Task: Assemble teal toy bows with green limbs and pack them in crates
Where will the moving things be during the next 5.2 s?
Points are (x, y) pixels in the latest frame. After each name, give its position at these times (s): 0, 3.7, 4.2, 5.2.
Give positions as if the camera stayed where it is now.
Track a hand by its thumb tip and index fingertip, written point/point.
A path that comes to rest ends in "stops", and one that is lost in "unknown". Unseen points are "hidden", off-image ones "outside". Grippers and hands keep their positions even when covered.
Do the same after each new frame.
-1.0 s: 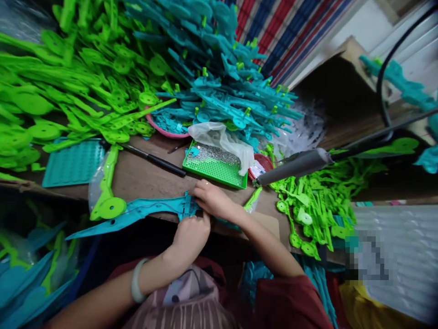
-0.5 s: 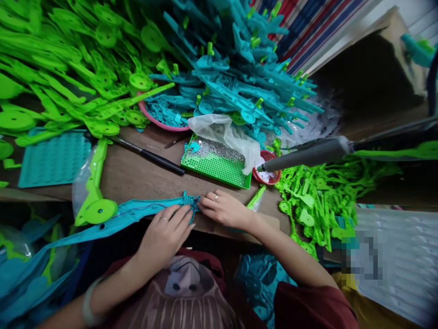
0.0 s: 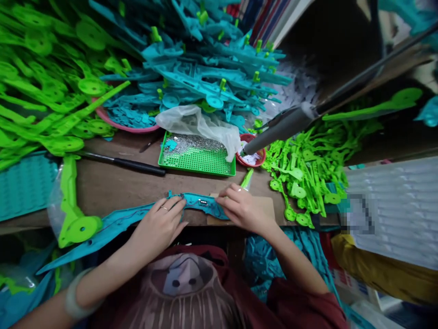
teal bow base shell: (168, 203) (176, 208) stops
teal bow cover shell: hidden outside (157, 214) (166, 214)
left hand: (185, 220)/(184, 212) (39, 282)/(48, 248) (85, 278)/(64, 258) (120, 245)/(129, 236)
right hand: (220, 206)/(213, 204) (184, 197)/(152, 176) (210, 206)/(193, 191) (204, 207)/(187, 194)

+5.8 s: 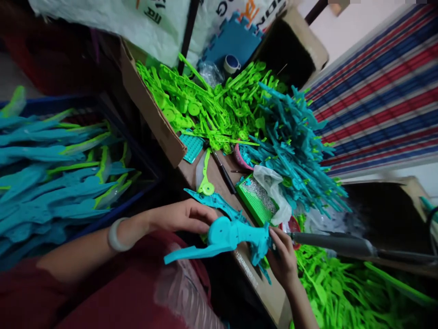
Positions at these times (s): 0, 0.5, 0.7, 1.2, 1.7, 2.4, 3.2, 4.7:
teal bow base shell: (235, 216) (235, 216) (235, 216) (235, 216) (235, 216) (235, 216) (235, 216) (227, 205)
teal bow cover shell: (252, 235) (241, 212) (240, 213) (236, 214) (241, 213) (241, 214) (241, 214) (230, 204)
black-handled hammer: (222, 169) (222, 169) (222, 169) (222, 169) (226, 173) (256, 111) (269, 144) (269, 144)
left hand: (213, 231)/(220, 233) (200, 193)/(204, 186) (188, 182)/(194, 176) (204, 177)/(201, 169) (214, 161)/(215, 162) (263, 127)/(261, 119) (225, 169)/(225, 163) (235, 234)/(248, 229)
right hand: (269, 244)/(271, 231) (263, 241)/(263, 222) (256, 237)/(256, 218) (252, 233)/(250, 215) (253, 233)/(252, 215) (253, 233)/(251, 214) (254, 233)/(254, 216) (277, 273)/(275, 260)

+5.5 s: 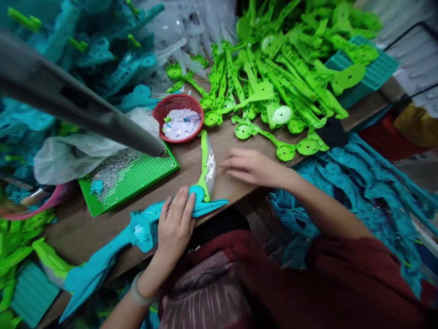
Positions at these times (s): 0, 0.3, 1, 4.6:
gray electric screwdriver: (75, 105) (75, 105) (10, 138) outside
left hand: (191, 213)/(193, 195) (191, 219)/(195, 202) (153, 241)/(148, 228) (145, 245)/(141, 235)
right hand: (226, 176)/(216, 175) (150, 128)/(133, 82) (31, 178)/(51, 149) (22, 259)/(35, 237)

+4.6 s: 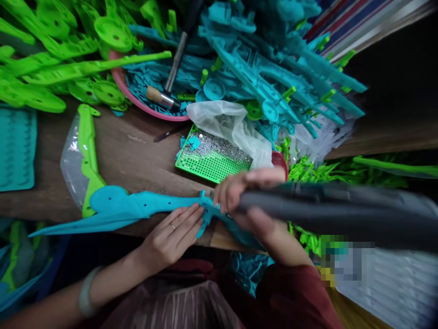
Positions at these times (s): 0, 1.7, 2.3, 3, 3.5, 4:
gray electric screwdriver: (322, 208) (339, 162) (281, 134) (258, 114) (253, 110) (263, 124)
left hand: (195, 232)/(203, 222) (210, 201)/(211, 191) (192, 145)/(195, 140) (239, 219)/(237, 223) (232, 220)/(233, 219) (222, 232)/(235, 219)
right hand: (232, 203)/(231, 186) (281, 171)/(279, 151) (248, 136)/(252, 123) (229, 130)/(232, 122) (229, 128)/(237, 120) (236, 131)/(233, 126)

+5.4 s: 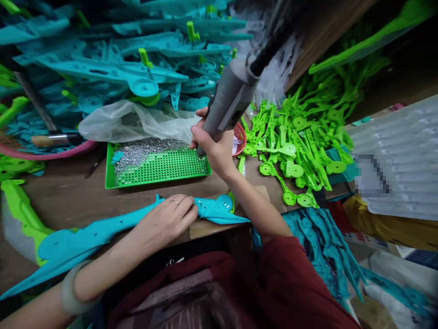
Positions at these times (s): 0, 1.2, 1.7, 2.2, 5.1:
teal bow base shell: (145, 218) (145, 218) (145, 218) (145, 218) (151, 239)
teal bow cover shell: (145, 215) (145, 215) (145, 215) (145, 215) (151, 235)
green limb with clear blade: (240, 174) (240, 174) (240, 174) (240, 174) (245, 201)
gray electric screwdriver: (227, 101) (235, 114) hidden hidden (204, 134)
left hand: (187, 212)/(193, 211) (191, 225)/(197, 209) (196, 232)/(201, 212) (199, 235)/(204, 232) (231, 230)/(232, 231)
right hand: (192, 125)/(199, 116) (192, 138)/(198, 126) unknown

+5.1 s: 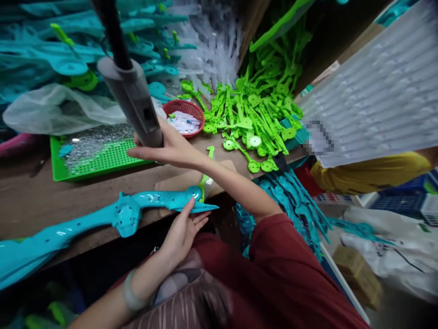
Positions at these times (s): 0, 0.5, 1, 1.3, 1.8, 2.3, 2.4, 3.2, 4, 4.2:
teal bow base shell: (109, 218) (91, 237) (92, 234) (101, 229) (102, 228) (74, 239) (77, 239) (99, 226) stops
teal bow cover shell: (109, 214) (91, 233) (92, 231) (101, 226) (102, 224) (74, 236) (76, 235) (97, 223) stops
green limb with clear blade: (207, 172) (192, 184) (192, 182) (196, 182) (195, 182) (202, 190) (209, 189) (201, 184) stops
gray electric screwdriver: (133, 102) (190, 105) (190, 105) (190, 105) (190, 105) (190, 105) (190, 105) (156, 76) (111, 69) (114, 65)
green perforated screw tray: (99, 152) (99, 152) (99, 152) (99, 152) (99, 152) (99, 152) (99, 152) (99, 152) (110, 155) (116, 155)
left hand: (196, 200)/(201, 204) (189, 225)/(191, 228) (185, 225)/(189, 222) (190, 222)/(197, 221) (189, 216)/(190, 220) (177, 221)/(178, 220) (183, 223)/(182, 217) unknown
right hand: (127, 143)/(125, 119) (204, 190)/(185, 192) (210, 252)/(203, 227) (211, 251)/(209, 222) (211, 237)/(206, 219) (189, 201)/(192, 202) (192, 202)/(194, 204) (159, 108)/(154, 93) (92, 100)/(99, 84) (98, 94)/(103, 80)

